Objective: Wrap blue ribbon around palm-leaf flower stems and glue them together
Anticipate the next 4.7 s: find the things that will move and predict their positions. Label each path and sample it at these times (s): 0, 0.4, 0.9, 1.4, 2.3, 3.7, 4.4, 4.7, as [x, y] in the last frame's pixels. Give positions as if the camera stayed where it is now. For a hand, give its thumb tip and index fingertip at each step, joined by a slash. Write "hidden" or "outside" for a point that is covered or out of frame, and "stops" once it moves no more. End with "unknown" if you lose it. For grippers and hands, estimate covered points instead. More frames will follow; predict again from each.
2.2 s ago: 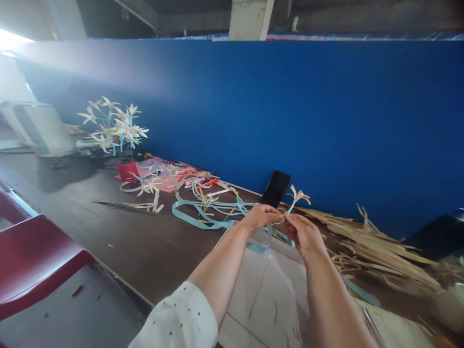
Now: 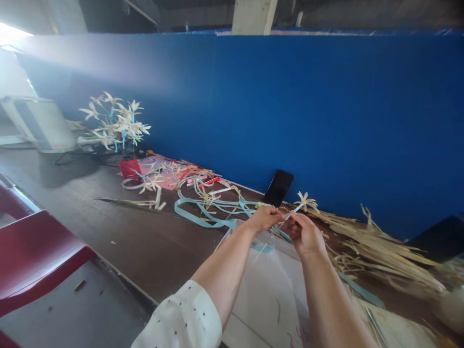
palm-leaf flower with blue-wrapped stem: [298, 208] [297, 204] [297, 200] [298, 200] [293, 203] [290, 200] [294, 201] [296, 202]
right hand: [292, 213]/[293, 217] [290, 212]/[293, 216] [291, 210]/[287, 210] [292, 209]/[290, 208] [288, 211]/[288, 212] [286, 215]/[285, 212] [298, 209]/[298, 208] [296, 209]/[295, 209]

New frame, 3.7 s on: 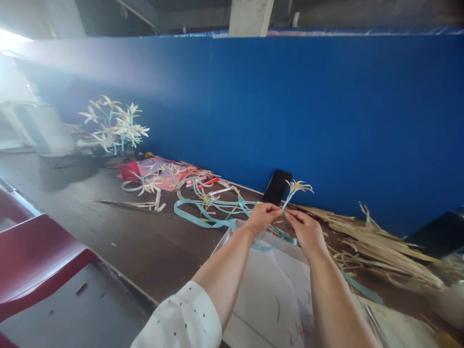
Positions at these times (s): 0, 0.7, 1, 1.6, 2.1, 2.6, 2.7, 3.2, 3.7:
long light blue ribbon: [264, 246] [266, 247] [268, 248] [266, 242] [270, 239] [269, 238] [271, 235] stops
right hand: [285, 214]/[284, 211] [296, 208]/[296, 207] [294, 207]/[293, 207] [288, 211]/[287, 210] [289, 211]/[289, 210] [286, 214]/[286, 212] [287, 214]/[287, 212] stops

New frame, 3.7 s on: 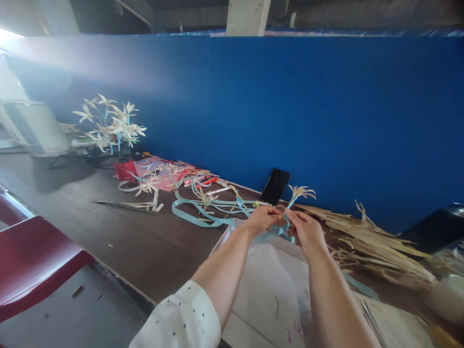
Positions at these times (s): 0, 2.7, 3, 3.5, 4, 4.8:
yellow hot glue gun: hidden [359, 238] [325, 234] [315, 237] stops
right hand: [286, 210]/[286, 214] [346, 245]/[338, 243] [310, 242]/[310, 247] [301, 245]/[307, 264] [300, 244]/[306, 263] [301, 243]/[306, 260]

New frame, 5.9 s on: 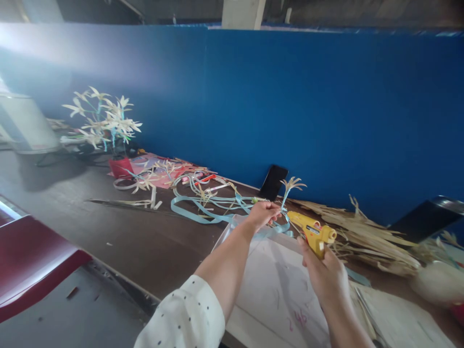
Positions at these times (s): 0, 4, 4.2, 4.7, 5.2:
long light blue ribbon: [276, 228] [278, 227] [280, 228] [287, 233] [285, 257]
right hand: [299, 239]/[304, 256] [289, 206]/[285, 211] [287, 214]/[285, 212] [322, 220]/[326, 211] [300, 211]/[299, 200]

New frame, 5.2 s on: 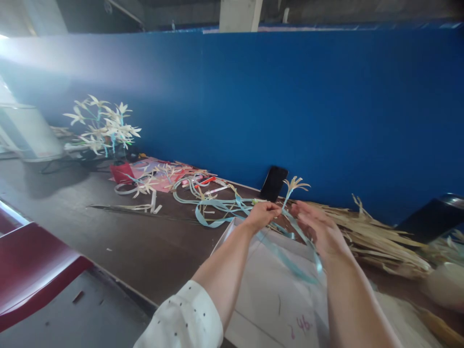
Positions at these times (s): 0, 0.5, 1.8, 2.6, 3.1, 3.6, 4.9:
palm-leaf flower with blue-wrapped stem: [288, 195] [289, 198] [295, 204] [301, 208] [300, 210] [296, 210] [297, 207]
long light blue ribbon: [286, 260] [285, 258] [287, 262] [289, 261] [276, 252] [273, 249] [276, 255]
left hand: [282, 210]/[282, 213] [284, 213]/[283, 214] [286, 217]/[286, 219] [288, 219]/[289, 220] [259, 179]/[260, 179] unknown
right hand: [300, 212]/[299, 201] [285, 219]/[290, 216] [291, 216]/[291, 215] [292, 215]/[293, 217] [293, 217]/[296, 220] [288, 217]/[292, 220] [288, 214]/[291, 220]

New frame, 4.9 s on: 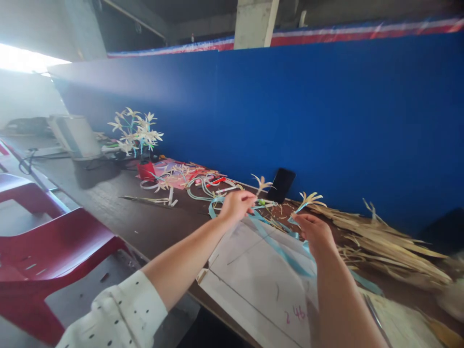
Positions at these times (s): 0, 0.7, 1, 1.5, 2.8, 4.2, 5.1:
palm-leaf flower with blue-wrapped stem: [301, 207] [300, 207] [300, 207] [296, 205] [293, 203] [290, 201] [290, 202]
long light blue ribbon: [279, 250] [287, 258] stops
palm-leaf flower with bare stem: [260, 189] [303, 204] [303, 204] [302, 201] [299, 200] [297, 202] [299, 205]
left hand: [256, 197]/[257, 199] [289, 216]/[290, 215] [287, 216]/[290, 217] [280, 217]/[287, 218] [284, 216]/[286, 218] [282, 218]/[283, 220] [287, 214]/[287, 214]
right hand: [292, 213]/[296, 220] [292, 213]/[295, 218] [292, 214]/[293, 218] [291, 216]/[292, 218] [290, 213]/[290, 217] stops

